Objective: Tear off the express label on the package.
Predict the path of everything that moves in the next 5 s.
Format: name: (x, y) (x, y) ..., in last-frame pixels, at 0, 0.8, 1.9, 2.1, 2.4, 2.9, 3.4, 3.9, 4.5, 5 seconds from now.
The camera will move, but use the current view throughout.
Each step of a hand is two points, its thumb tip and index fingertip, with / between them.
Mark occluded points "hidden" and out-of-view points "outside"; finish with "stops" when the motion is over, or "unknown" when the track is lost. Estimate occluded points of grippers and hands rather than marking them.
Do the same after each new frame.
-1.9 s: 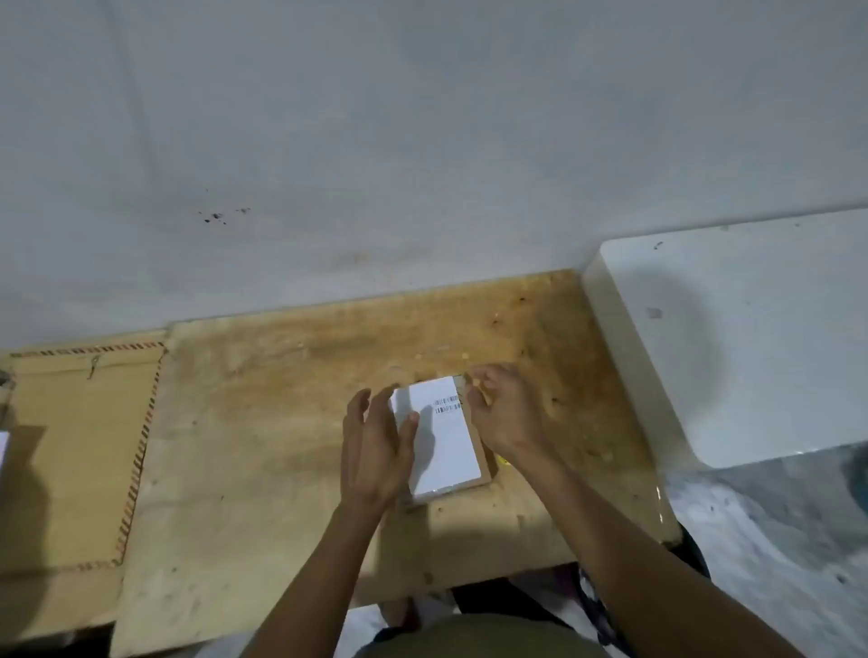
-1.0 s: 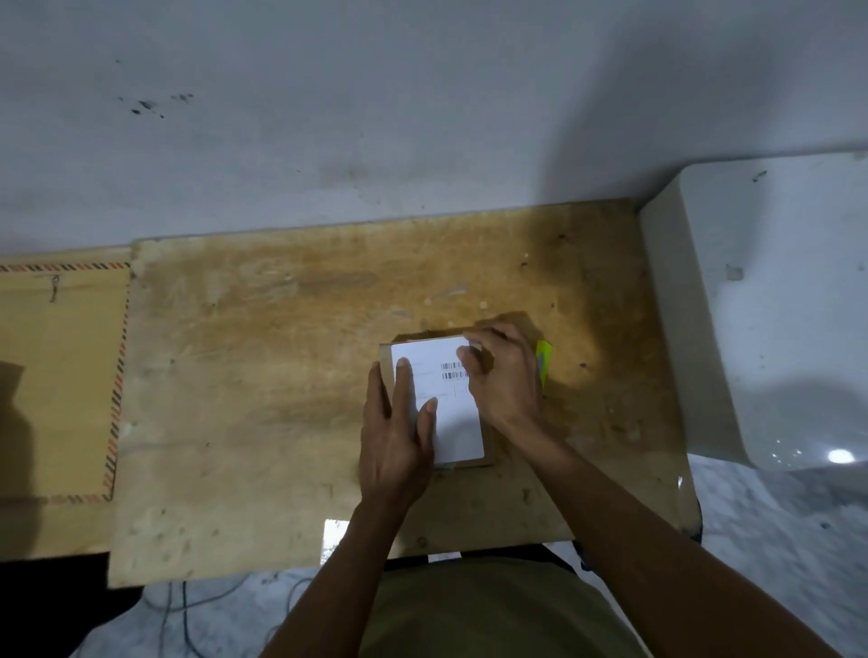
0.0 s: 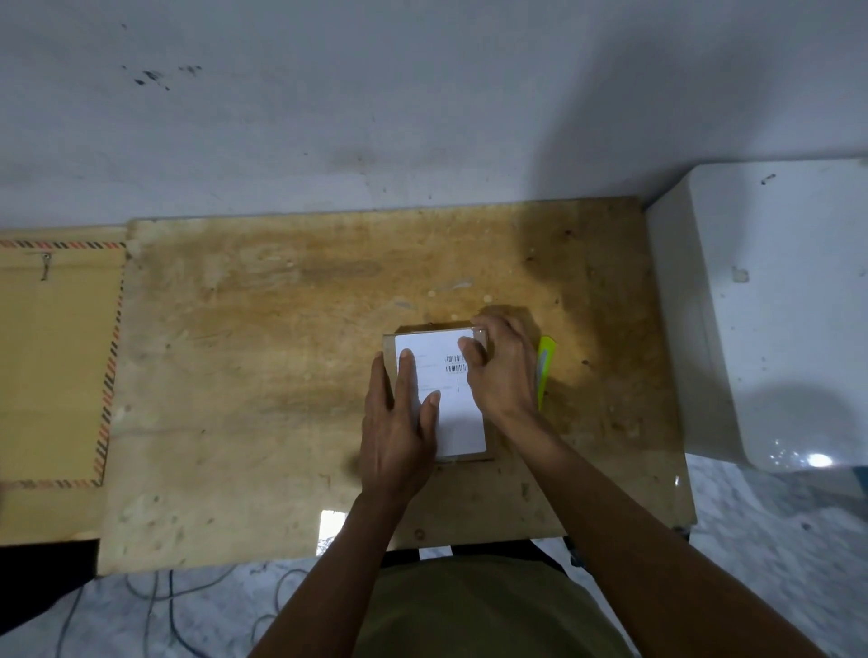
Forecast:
white shipping label: (441, 392) (440, 393) (441, 394) (441, 395) (444, 398) (447, 400) (458, 400) (474, 370) (507, 332) (469, 341)
left hand: (433, 396)/(401, 350) (433, 396)/(400, 350) (433, 395)/(401, 352) (433, 395)/(398, 354) (438, 396)/(396, 356) (433, 397)/(390, 354) (433, 401)/(397, 355) (419, 400)/(399, 360) (414, 399)/(399, 361) (387, 372)/(359, 328)
right hand: (469, 341)/(473, 324) (461, 339)/(465, 331) (463, 339)/(463, 333) (466, 340)/(467, 345) (472, 343)/(478, 351) (475, 344)/(478, 354) (494, 351)/(496, 359) (527, 336)/(531, 350) (576, 297)/(576, 306) (536, 300)/(537, 308)

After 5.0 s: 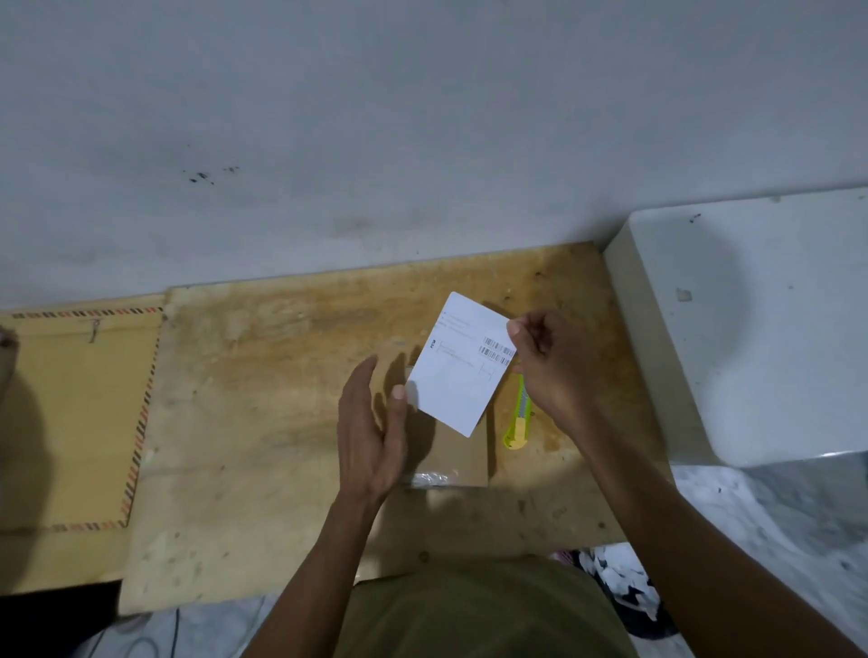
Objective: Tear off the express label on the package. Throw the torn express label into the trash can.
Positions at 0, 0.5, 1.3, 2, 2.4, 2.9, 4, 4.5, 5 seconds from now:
white shipping label: (461, 364) (419, 384) (413, 394) (400, 401) (400, 387) (333, 350) (406, 377) (287, 331) (416, 393)
torn white label piece: hidden hidden hidden hidden hidden (488, 331) (420, 378) (497, 348) (600, 463)
left hand: (395, 390)/(372, 358) (388, 376)/(390, 345) (395, 393)/(391, 366) (393, 367)/(396, 368) (395, 359)/(395, 361) (318, 327)/(320, 326) (392, 354)/(391, 368) (276, 309)/(274, 321) (420, 369)/(418, 368)
right hand: (511, 324)/(512, 331) (469, 338)/(471, 335) (419, 397)/(424, 361) (420, 367)/(423, 366) (427, 353)/(429, 364) (507, 300)/(500, 304) (414, 351)/(420, 355) (531, 337)/(528, 338) (641, 466)/(636, 457)

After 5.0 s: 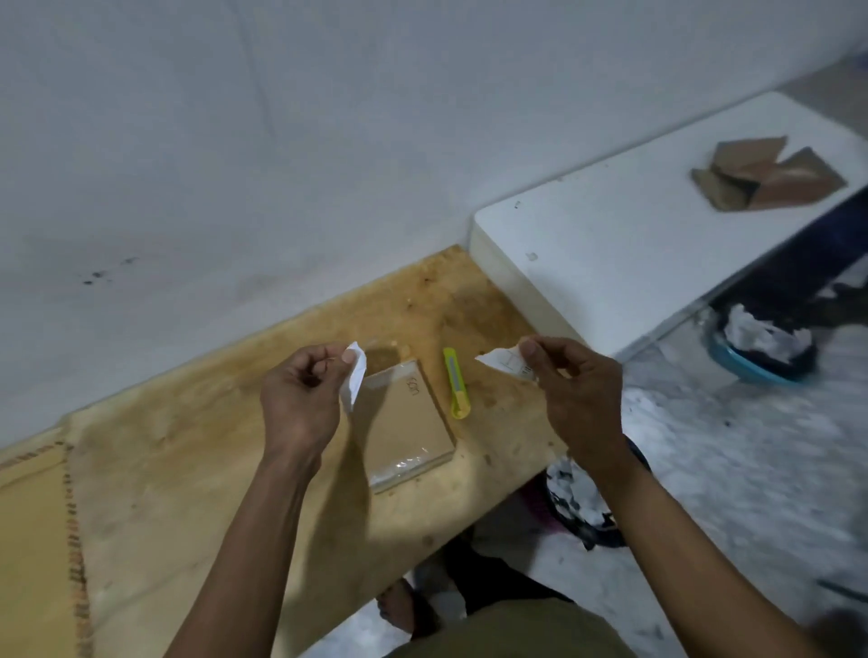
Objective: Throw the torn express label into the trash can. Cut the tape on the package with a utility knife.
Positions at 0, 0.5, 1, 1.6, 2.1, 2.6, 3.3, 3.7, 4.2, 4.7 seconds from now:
white shipping label: (354, 374) (555, 387) (700, 419) (651, 446) hidden hidden hidden hidden hidden hidden
torn white label piece: (506, 361) (702, 411) (752, 454) (670, 449) hidden hidden hidden hidden hidden hidden
yellow-green utility knife: (456, 383) (456, 383) (456, 383) (456, 383) (456, 383) (456, 383) (456, 383) (456, 383) (466, 331) (440, 316)
left hand: (350, 352)/(348, 353) (562, 365)/(555, 374) (702, 409)/(705, 418) (648, 447)/(640, 439) (676, 419)/(662, 410) (676, 400)/(657, 384) (393, 491)/(390, 487) (376, 435)/(343, 430) (406, 408)/(363, 400) (403, 410)/(362, 405)
right hand: (528, 345)/(524, 342) (729, 403)/(730, 409) (770, 447)/(772, 457) (672, 461)/(674, 461) (710, 439)/(709, 438) (723, 410)/(720, 397) (479, 443)/(473, 426) (470, 390)/(464, 381) (453, 379)/(458, 370) (443, 359)/(439, 353)

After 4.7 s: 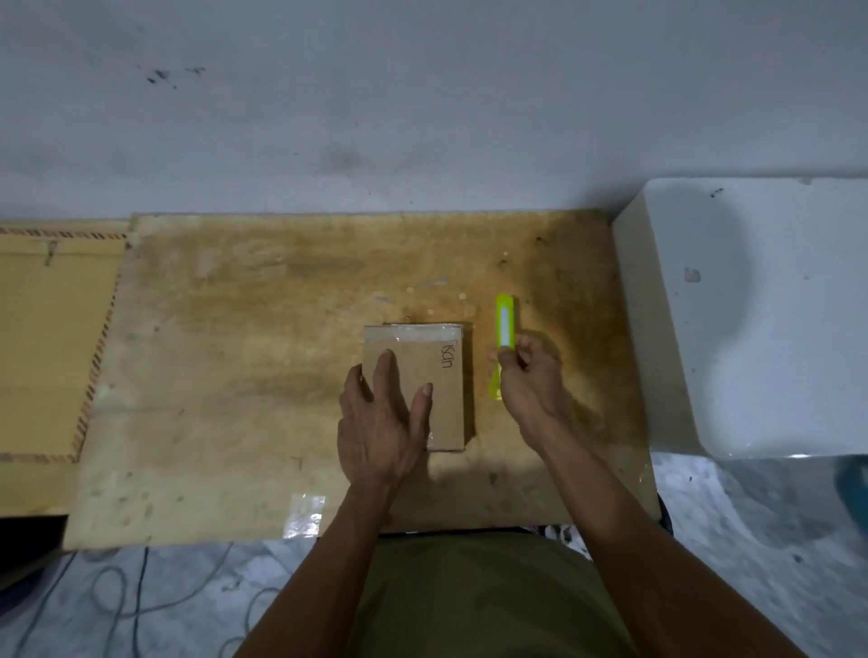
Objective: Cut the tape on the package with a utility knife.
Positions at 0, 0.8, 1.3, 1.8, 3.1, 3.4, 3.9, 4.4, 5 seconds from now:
yellow-green utility knife: (505, 345) (457, 310) (426, 313) (419, 317) (459, 318) (478, 321) (509, 323) (505, 352) (472, 412)
left hand: (426, 387)/(388, 356) (427, 387)/(387, 355) (426, 387)/(385, 355) (423, 387)/(384, 355) (427, 388)/(385, 356) (427, 387)/(386, 356) (427, 388)/(386, 356) (427, 386)/(391, 354) (407, 374)/(384, 305)
right hand: (504, 351)/(504, 341) (468, 321)/(467, 313) (433, 311)/(415, 290) (422, 311)/(406, 295) (465, 328)/(459, 316) (491, 320)/(478, 312) (526, 325)/(505, 307) (522, 367)/(518, 360) (472, 414)/(464, 416)

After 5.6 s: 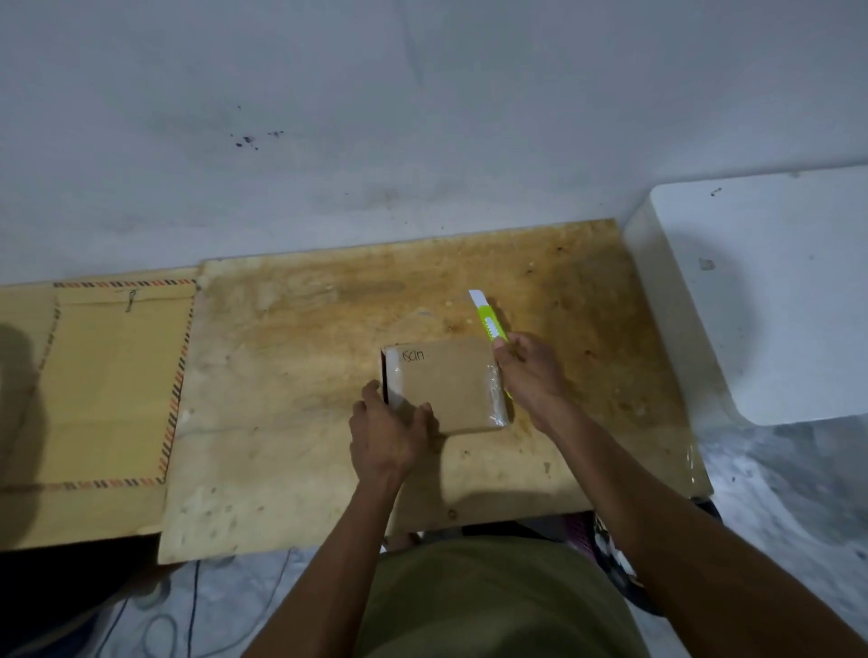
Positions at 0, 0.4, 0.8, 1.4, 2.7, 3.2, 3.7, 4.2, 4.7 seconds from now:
yellow-green utility knife: (494, 332) (531, 372) (512, 371) (506, 369) (507, 390) (510, 411) (516, 440) (529, 467) (571, 384)
left hand: (428, 405)/(374, 381) (474, 393)/(441, 337) stops
right hand: (498, 338)/(495, 349) (533, 375)/(529, 367) (516, 380)/(515, 355) (509, 379)/(510, 358) (514, 414)/(510, 406) (517, 431)/(519, 403) (519, 458)/(522, 429) (537, 483)/(533, 472) (583, 389)/(571, 396)

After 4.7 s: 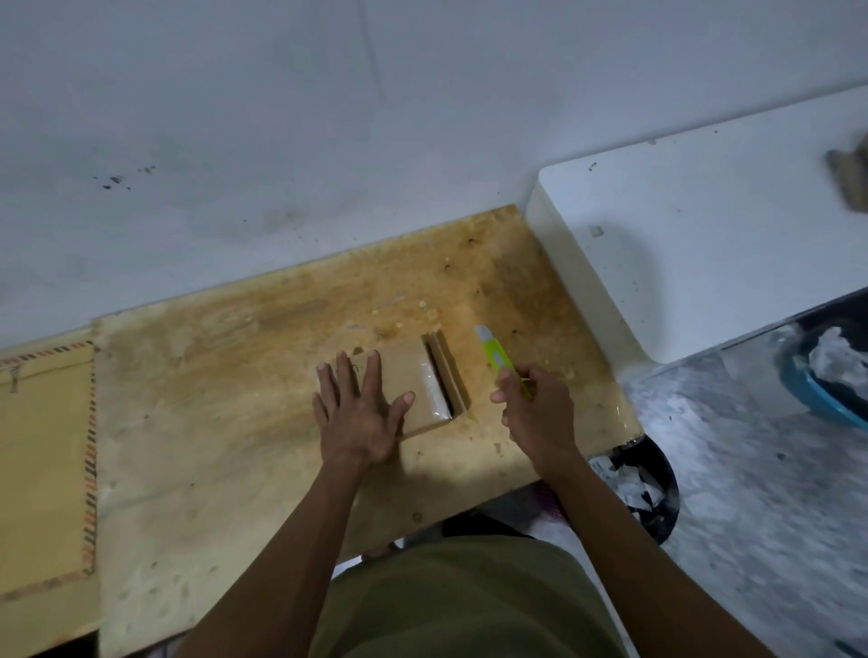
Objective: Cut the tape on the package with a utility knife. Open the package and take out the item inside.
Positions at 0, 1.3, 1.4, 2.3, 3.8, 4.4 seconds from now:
yellow-green utility knife: (502, 364) (486, 337) (487, 347) stops
left hand: (408, 393)/(371, 351) (407, 388)/(369, 346) (404, 386)/(363, 343) (313, 401)/(316, 380) (378, 372)/(334, 342) (383, 458)/(345, 429)
right hand: (508, 365)/(500, 375) (464, 359)/(461, 341) (437, 377)/(429, 359) (441, 352)/(424, 350) (395, 365)/(406, 320) (417, 438)/(424, 393)

